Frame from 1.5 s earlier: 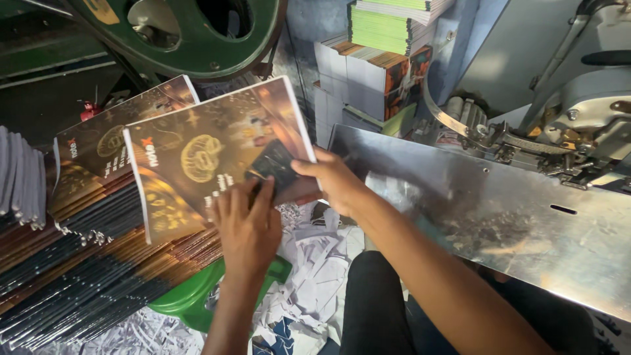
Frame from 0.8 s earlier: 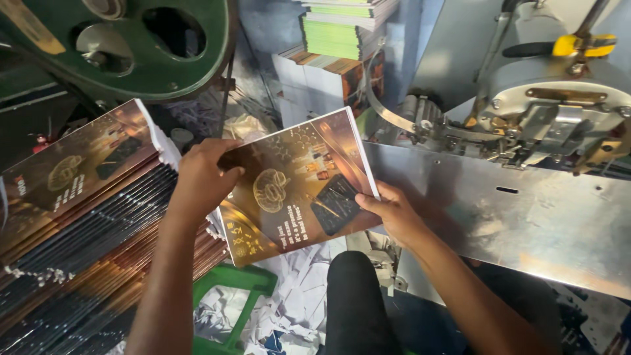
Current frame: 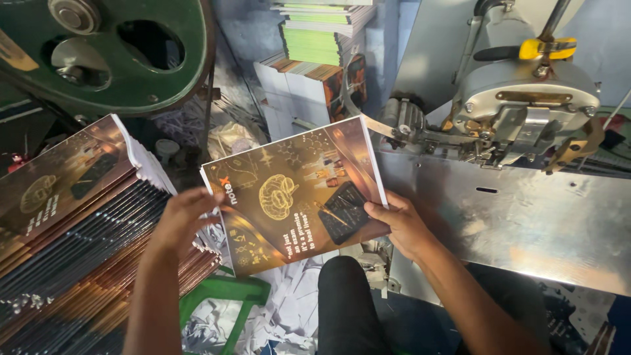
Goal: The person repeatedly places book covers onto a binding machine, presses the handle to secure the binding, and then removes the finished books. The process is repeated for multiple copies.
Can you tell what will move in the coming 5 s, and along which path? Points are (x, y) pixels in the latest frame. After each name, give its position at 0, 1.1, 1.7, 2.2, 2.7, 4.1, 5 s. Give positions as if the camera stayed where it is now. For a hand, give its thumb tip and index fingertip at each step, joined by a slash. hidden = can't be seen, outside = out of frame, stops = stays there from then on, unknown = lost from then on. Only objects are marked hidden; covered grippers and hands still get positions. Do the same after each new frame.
brown glossy notebook with gold brain cover: (294, 195) (266, 214) (256, 193) (287, 169) (319, 189) (416, 209) (435, 210)
left hand: (218, 194)/(222, 194) (210, 247)/(208, 237) (195, 221)/(199, 204) (198, 154)/(217, 155) (266, 157)/(265, 157) (356, 169)/(348, 172) (375, 172)/(364, 180)
right hand: (369, 207)/(362, 191) (363, 194)/(344, 150) (338, 228)/(333, 219) (347, 184)/(341, 178) (379, 168)/(382, 182) (491, 179)/(497, 189) (512, 196)/(522, 165)

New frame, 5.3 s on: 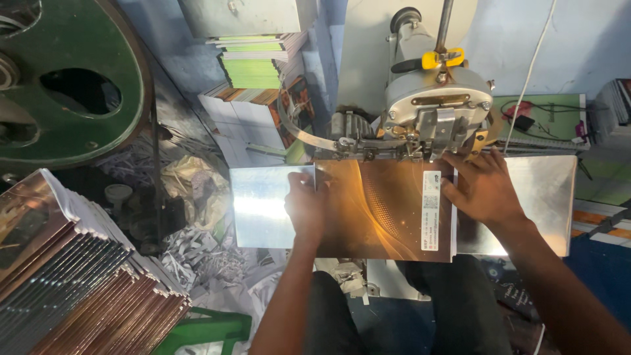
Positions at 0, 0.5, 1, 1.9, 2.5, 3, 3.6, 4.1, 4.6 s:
brown glossy notebook with gold brain cover: (385, 210) (420, 211) (430, 212) (485, 210) (492, 210) (547, 214) outside outside (532, 288)
left hand: (323, 181)/(313, 181) (359, 185)/(357, 175) (368, 187)/(367, 175) (412, 193)/(415, 177) (422, 204)/(423, 173) (434, 214)/(429, 211) (435, 218)/(425, 216) (437, 217)/(427, 215) (440, 219)/(429, 218)
right hand: (444, 184)/(447, 154) (449, 188)/(462, 157) (461, 187)/(475, 159) (450, 179)/(458, 155) (504, 192)/(489, 150) (570, 184)/(570, 160) outside outside (566, 299)/(573, 282)

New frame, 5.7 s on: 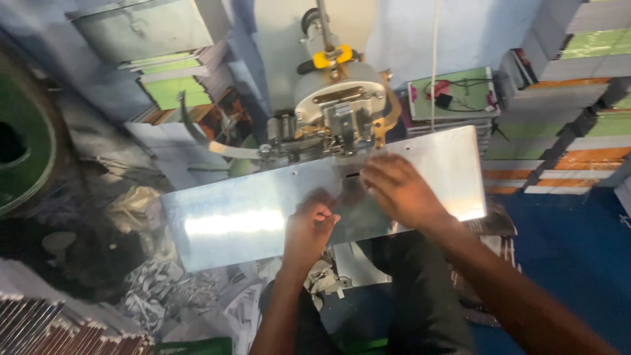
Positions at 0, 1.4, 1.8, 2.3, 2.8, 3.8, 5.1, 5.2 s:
brown glossy notebook with gold brain cover: hidden outside outside outside outside (183, 255) (190, 257) (184, 258)
left hand: (337, 219)/(327, 215) (22, 312)/outside outside outside (60, 330)/(49, 304) (154, 233)/(144, 217) (165, 295)/(159, 286) (158, 301)/(150, 290)
right hand: (371, 191)/(364, 171) (255, 198)/(248, 167) (254, 199)/(250, 168) (150, 249)/(154, 242) (76, 279)/(72, 280) (279, 225)/(271, 216) (274, 233)/(267, 222) (270, 232)/(269, 207)

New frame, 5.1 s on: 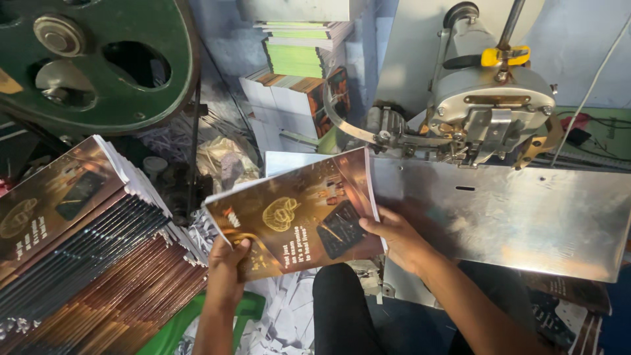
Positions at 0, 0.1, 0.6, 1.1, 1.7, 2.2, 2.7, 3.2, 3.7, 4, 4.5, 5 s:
brown glossy notebook with gold brain cover: (296, 217) (291, 216) (267, 214) (257, 189) (295, 192) (327, 199) (360, 206) (383, 210) (409, 210) (418, 211) (417, 213) (433, 215)
left hand: (247, 242)/(244, 232) (240, 245)/(236, 232) (213, 248)/(213, 232) (156, 180)/(198, 187) (233, 160)/(236, 158) (271, 161)/(270, 162) (300, 164)/(297, 166) (321, 167)/(316, 169) (345, 168)/(339, 168) (353, 168)/(348, 171) (354, 170)/(348, 174) (366, 173)/(366, 168)
right hand: (364, 222)/(355, 208) (362, 219)/(362, 195) (352, 248)/(350, 241) (326, 213)/(323, 208) (355, 180)/(354, 183) (382, 178)/(389, 187) (420, 184)/(423, 185) (448, 185)/(450, 189) (474, 194)/(495, 195) (478, 198)/(492, 160) (480, 203)/(490, 166) (470, 193)/(489, 162)

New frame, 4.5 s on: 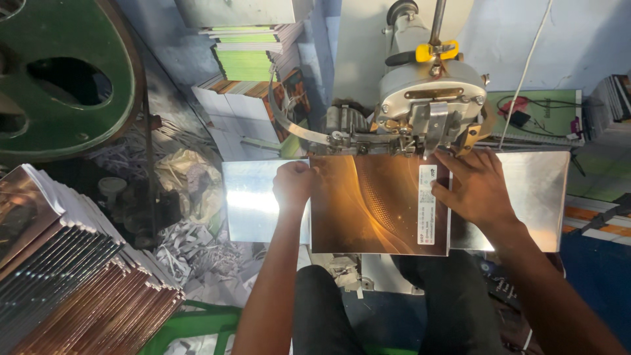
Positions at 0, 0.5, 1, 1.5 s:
brown glossy notebook with gold brain cover: (380, 205) (394, 206) (421, 206) (427, 205)
left hand: (316, 170)/(311, 175) (327, 172)/(328, 167) (353, 178)/(358, 167) (358, 177)/(362, 164)
right hand: (435, 189)/(440, 153) (426, 181)/(439, 149) (437, 184)/(455, 153) (442, 183)/(461, 151)

